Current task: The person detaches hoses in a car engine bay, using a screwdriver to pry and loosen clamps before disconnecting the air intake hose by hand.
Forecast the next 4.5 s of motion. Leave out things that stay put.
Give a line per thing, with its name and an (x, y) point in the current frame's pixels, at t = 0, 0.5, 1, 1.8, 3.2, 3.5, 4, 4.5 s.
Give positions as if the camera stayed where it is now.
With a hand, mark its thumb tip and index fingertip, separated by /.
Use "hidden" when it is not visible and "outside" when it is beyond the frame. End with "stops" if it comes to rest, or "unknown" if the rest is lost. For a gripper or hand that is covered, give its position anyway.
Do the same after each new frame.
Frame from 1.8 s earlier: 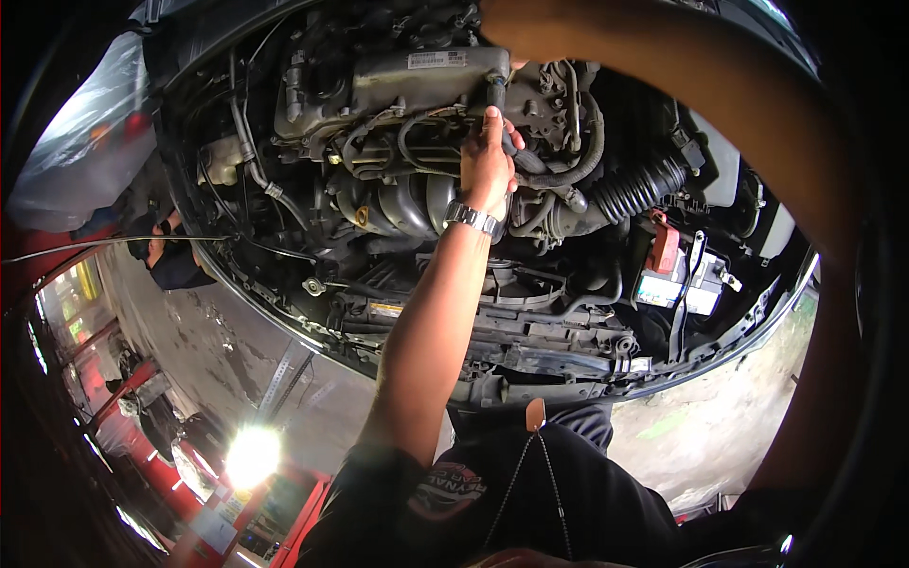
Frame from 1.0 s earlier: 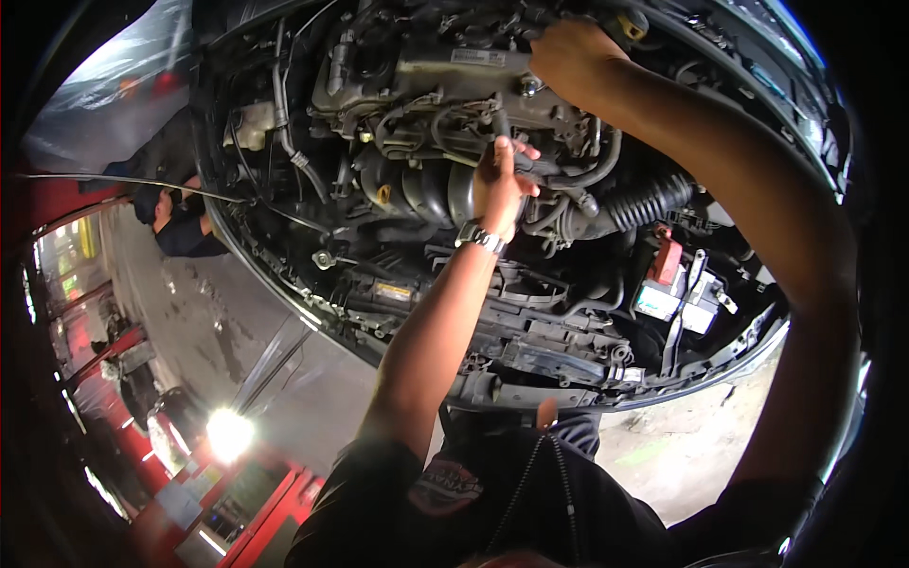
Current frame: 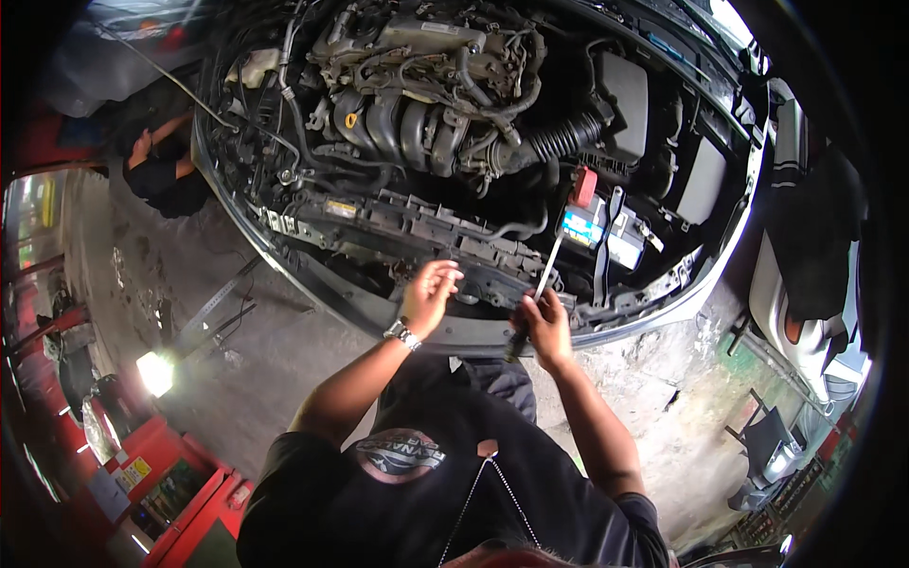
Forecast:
long flathead screwdriver with black and yellow handle: (541, 288) (538, 296) (437, 205) (480, 203) hidden (465, 200) (457, 200) (447, 192)
left hand: (451, 274)/(453, 264) (520, 313)/(524, 298) (449, 222)/(448, 227) (458, 220)/(450, 198) unknown
right hand: (525, 299)/(526, 296) (528, 302)/(522, 300) (552, 291)/(554, 284) (532, 162)/(525, 129) (528, 171)/(531, 139) (537, 190)/(534, 160) (635, 314)/(632, 289) (631, 310)/(637, 279)

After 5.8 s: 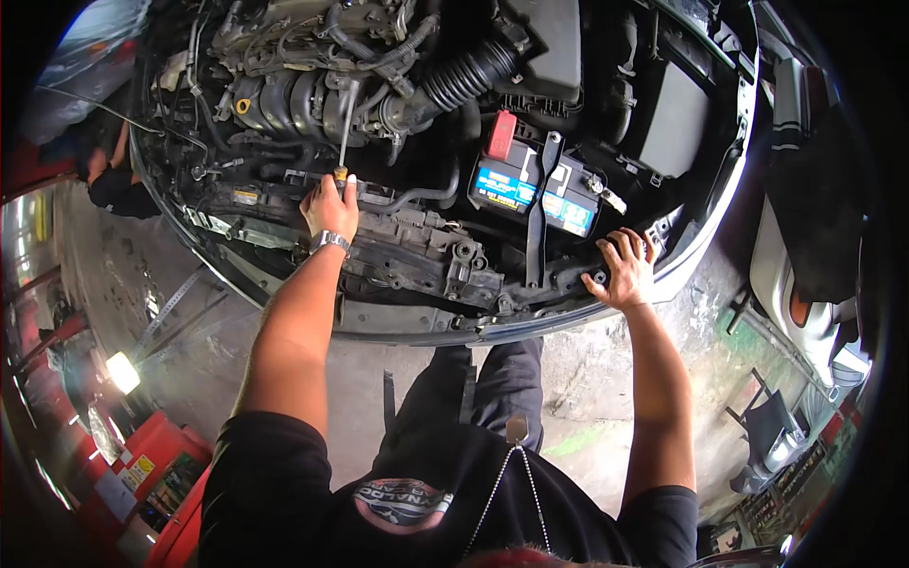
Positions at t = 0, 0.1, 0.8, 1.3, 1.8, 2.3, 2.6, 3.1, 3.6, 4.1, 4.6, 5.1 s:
long flathead screwdriver with black and yellow handle: (344, 148) (352, 145) (370, 157) (378, 158) (385, 155) (381, 150) (379, 148) (379, 147) (381, 153) stops
left hand: (351, 177)/(335, 184) (352, 178)/(336, 183) (355, 187)/(344, 183) (360, 189)/(349, 180) (366, 181)/(357, 179) (364, 182)/(354, 176) (365, 182)/(355, 177) (364, 182)/(354, 178) (365, 179)/(357, 183) stops

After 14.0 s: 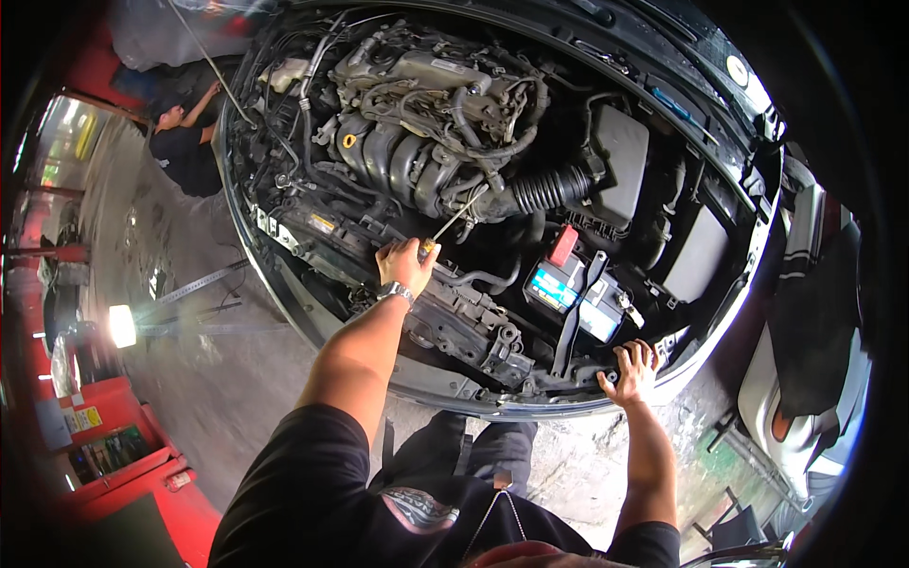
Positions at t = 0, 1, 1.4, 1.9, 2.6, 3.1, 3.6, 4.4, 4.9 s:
long flathead screwdriver with black and yellow handle: (443, 230) (450, 240) stops
right hand: (600, 374)/(617, 350) (595, 376)/(619, 343) (589, 228)/(602, 200) (424, 551)/(347, 511) (644, 319)/(673, 297) (662, 343)/(686, 331) (664, 343)/(685, 331) unknown

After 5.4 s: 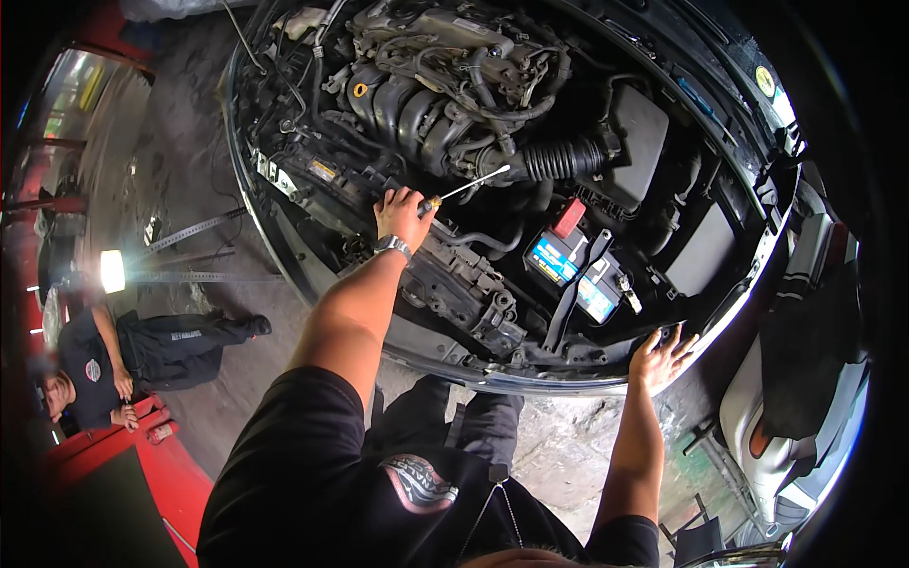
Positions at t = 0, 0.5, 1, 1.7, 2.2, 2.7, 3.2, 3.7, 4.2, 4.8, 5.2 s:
long flathead screwdriver with black and yellow handle: (452, 193) (453, 187) (452, 187) (453, 191) (454, 191) (452, 191) (535, 170) (552, 188) (551, 183) (560, 176) (492, 160)
left hand: (430, 209)/(420, 206) (437, 207)/(424, 198) (437, 207)/(424, 197) (436, 210)/(424, 200) (437, 209)/(425, 199) (436, 208)/(422, 198) (517, 187)/(498, 184) (538, 196)/(521, 194) (538, 199)/(521, 188) (551, 194)/(533, 183) (485, 187)/(467, 178)

